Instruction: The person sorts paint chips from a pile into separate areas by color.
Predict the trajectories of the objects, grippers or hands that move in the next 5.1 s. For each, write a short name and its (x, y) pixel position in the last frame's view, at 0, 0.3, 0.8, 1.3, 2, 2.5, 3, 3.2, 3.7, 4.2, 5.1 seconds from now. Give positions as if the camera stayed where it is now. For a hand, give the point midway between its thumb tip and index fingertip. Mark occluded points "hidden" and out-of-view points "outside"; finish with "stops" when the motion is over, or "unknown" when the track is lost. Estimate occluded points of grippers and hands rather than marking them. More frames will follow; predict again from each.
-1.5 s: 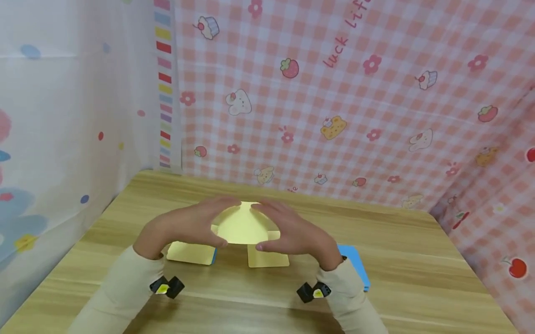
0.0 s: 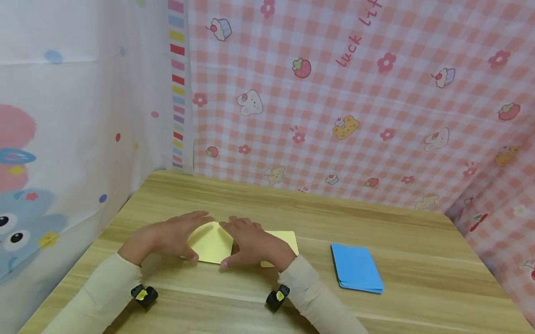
yellow paint chip: (281, 246) (281, 246) (281, 246) (281, 246) (282, 252) (282, 254) (281, 252) (282, 251) (281, 247) (281, 244) (269, 222)
left hand: (209, 235) (223, 222) (266, 221) (270, 243) (274, 249) (274, 251) (275, 249) (275, 249) (274, 247) (269, 253) (258, 229)
right hand: (222, 238) (249, 216) (299, 218) (289, 242) (286, 249) (285, 249) (284, 248) (284, 248) (283, 244) (283, 242) (275, 227)

